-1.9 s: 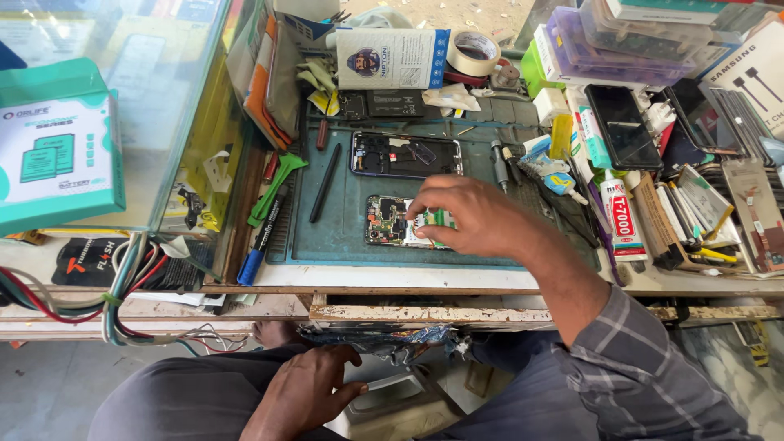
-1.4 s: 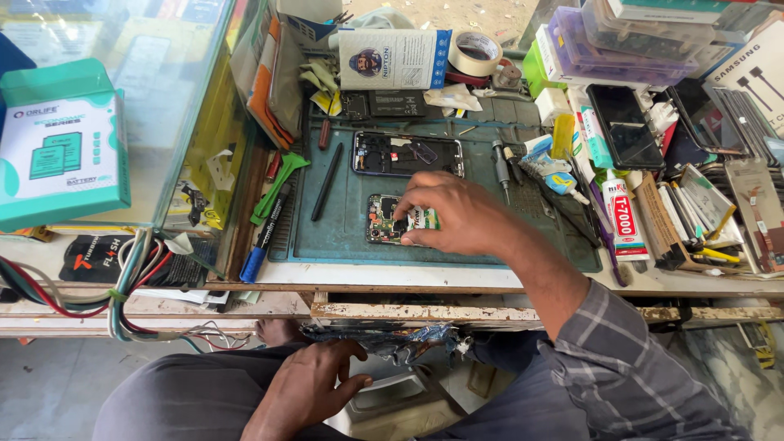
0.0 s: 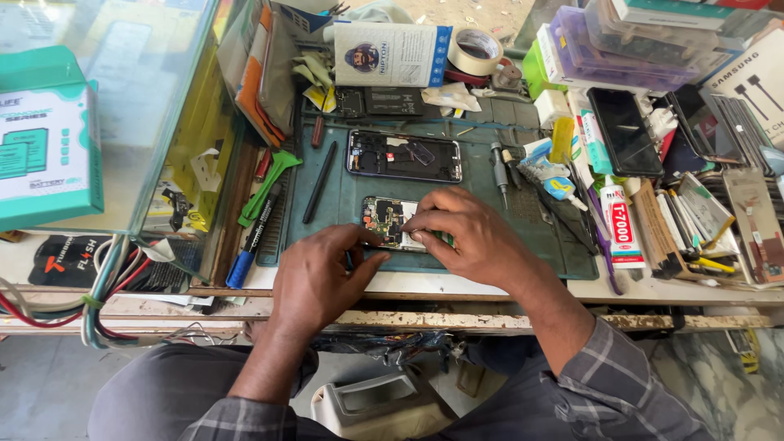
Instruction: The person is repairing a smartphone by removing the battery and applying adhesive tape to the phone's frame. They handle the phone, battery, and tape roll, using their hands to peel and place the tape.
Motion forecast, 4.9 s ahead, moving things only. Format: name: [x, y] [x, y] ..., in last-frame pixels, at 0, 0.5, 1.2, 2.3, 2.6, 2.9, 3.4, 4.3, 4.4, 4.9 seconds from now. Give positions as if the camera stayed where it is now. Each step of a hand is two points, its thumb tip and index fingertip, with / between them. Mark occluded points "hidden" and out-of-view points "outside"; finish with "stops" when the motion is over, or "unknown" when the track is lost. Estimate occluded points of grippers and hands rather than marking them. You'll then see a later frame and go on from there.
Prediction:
white and green phone battery: [426, 233] [424, 235] [419, 231] [406, 239] [410, 243] [421, 242] [425, 236] [433, 246] stops
opened smartphone with exposed circuit board: [403, 224] [400, 225] [401, 225] [398, 228] [397, 228] [406, 231] [414, 229] [419, 230] stops
left hand: [385, 259]/[373, 244] [382, 257]/[370, 236] [380, 247]/[364, 217] [379, 247]/[363, 220] [379, 248]/[361, 220] [377, 247]/[360, 221] [380, 248]/[361, 221] [401, 250]/[378, 226] [402, 247]/[380, 227] [392, 237]/[380, 238]
right hand: [420, 240]/[413, 227] [406, 251]/[407, 226] [407, 211]/[402, 200] [405, 210]/[405, 205] [403, 208]/[409, 206] [402, 202]/[407, 203] [398, 200]/[403, 200] [386, 207]/[391, 196] [388, 205]/[394, 191] [399, 192]/[402, 188]

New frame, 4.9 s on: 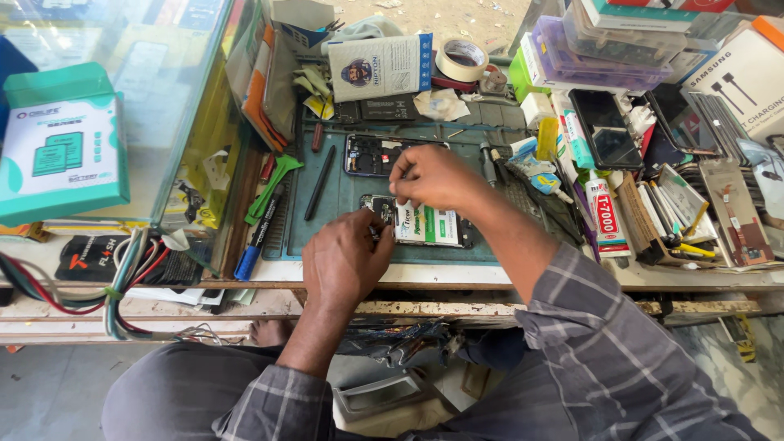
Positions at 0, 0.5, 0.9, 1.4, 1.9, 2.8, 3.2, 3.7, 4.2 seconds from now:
left hand: [389, 230]/[377, 232] [389, 230]/[377, 232] [389, 230]/[376, 232] [389, 230]/[376, 231] [391, 228]/[378, 230] [400, 243]/[389, 231] stops
right hand: [395, 190]/[398, 186] [406, 212]/[404, 206] [401, 206]/[398, 205] [401, 207]/[397, 205] [399, 202]/[397, 201] [394, 215]/[398, 210] [392, 212]/[396, 207] [400, 216]/[406, 211] [408, 190]/[413, 190]

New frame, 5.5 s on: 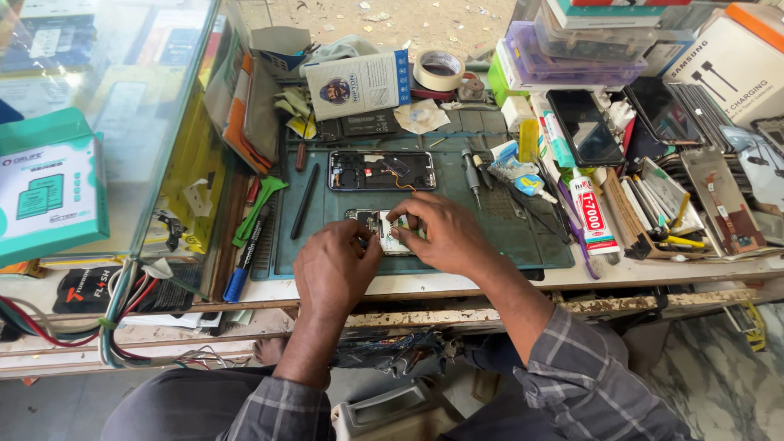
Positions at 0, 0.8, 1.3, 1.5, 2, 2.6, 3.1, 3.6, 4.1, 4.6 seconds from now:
right hand: [396, 235]/[393, 218] [377, 227]/[388, 220] [378, 220]/[385, 217] [378, 221]/[385, 217] [388, 218]/[389, 211] [409, 265]/[408, 224] [421, 239]/[416, 220] [526, 195]/[525, 184] [529, 226]/[525, 218] [487, 234]/[487, 226]

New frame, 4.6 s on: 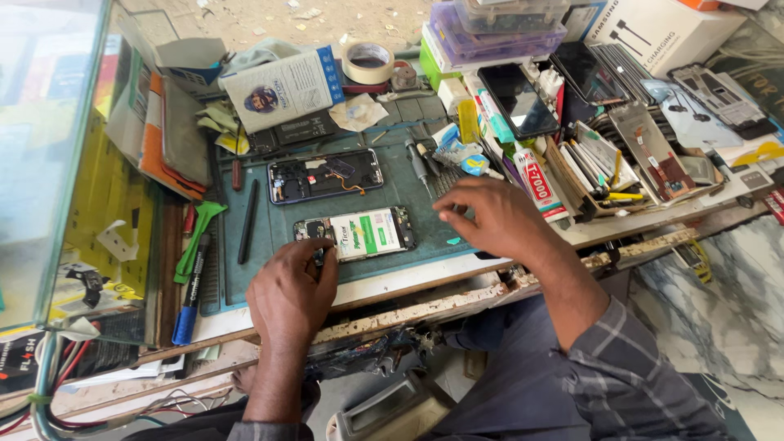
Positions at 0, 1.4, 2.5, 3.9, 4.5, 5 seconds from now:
small black phone component: [405, 228] [410, 230] [436, 193] [401, 184] stops
right hand: [443, 219]/[441, 211] [421, 240]/[420, 230] [426, 195]/[424, 188] [424, 215]/[424, 208] [406, 250]/[406, 241] [408, 243]/[408, 239]

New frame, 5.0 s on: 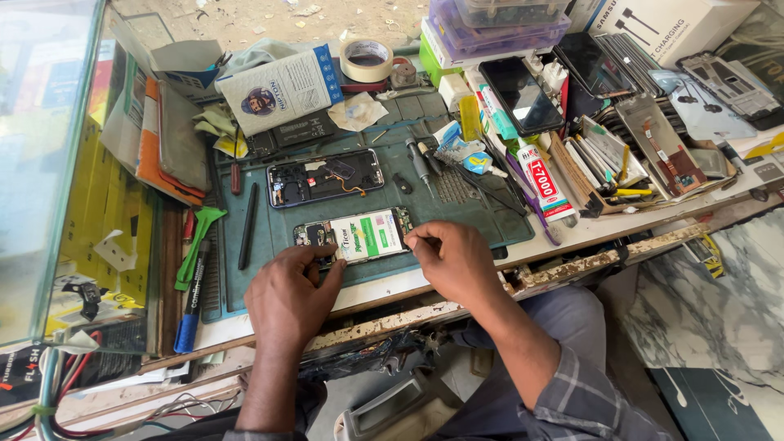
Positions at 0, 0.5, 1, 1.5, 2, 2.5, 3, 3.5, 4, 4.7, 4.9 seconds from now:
white and green phone battery: [368, 235] [368, 235] [368, 235] [367, 237] [359, 231] [373, 176] [377, 138] [368, 132] [370, 137] [328, 154] [303, 156]
left hand: [341, 265]/[326, 252] [342, 266]/[328, 253] [348, 273]/[328, 254] [349, 270]/[329, 250] [348, 271]/[327, 245] [348, 270]/[326, 245] [309, 253]/[314, 245] [306, 251]/[311, 243] [306, 250]/[308, 239] [310, 251]/[314, 242] [310, 253]/[314, 244]
right hand: [411, 244]/[411, 239] [417, 232]/[410, 240] [399, 240]/[395, 242] [388, 260]/[374, 218] [390, 244]/[378, 227] [407, 180]/[401, 165] [405, 140]/[401, 126] [398, 139]/[398, 124] [400, 142]/[399, 128] [359, 155]/[356, 141] [329, 161]/[325, 146]

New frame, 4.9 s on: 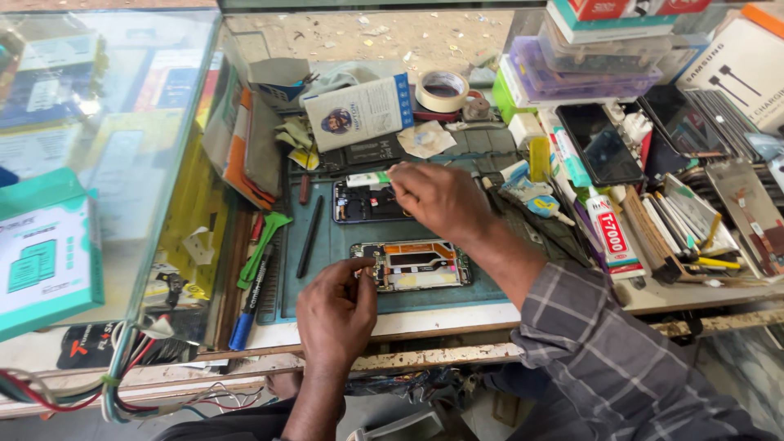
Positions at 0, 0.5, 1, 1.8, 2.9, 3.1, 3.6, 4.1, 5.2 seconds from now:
white and green phone battery: [371, 179] [351, 186] [354, 194] stops
opened smartphone with exposed circuit board: [410, 266] [403, 268] [406, 266] [395, 276] [400, 275] [400, 275] [409, 269] [406, 268] [413, 271]
left hand: [363, 273]/[369, 265] [366, 272]/[370, 264] [360, 270]/[366, 260] [353, 270]/[351, 253] [350, 270]/[354, 258] [355, 271]/[354, 257] [363, 275]/[356, 257] [364, 275]/[358, 259] [363, 270]/[351, 239]
right hand: [393, 186]/[392, 172] [369, 205]/[366, 188] [379, 213]/[372, 207] [388, 279]/[392, 268] [396, 277]/[390, 264] [391, 280]/[391, 267] [416, 253]/[419, 248] [462, 241]/[448, 219] [468, 257]/[456, 235]

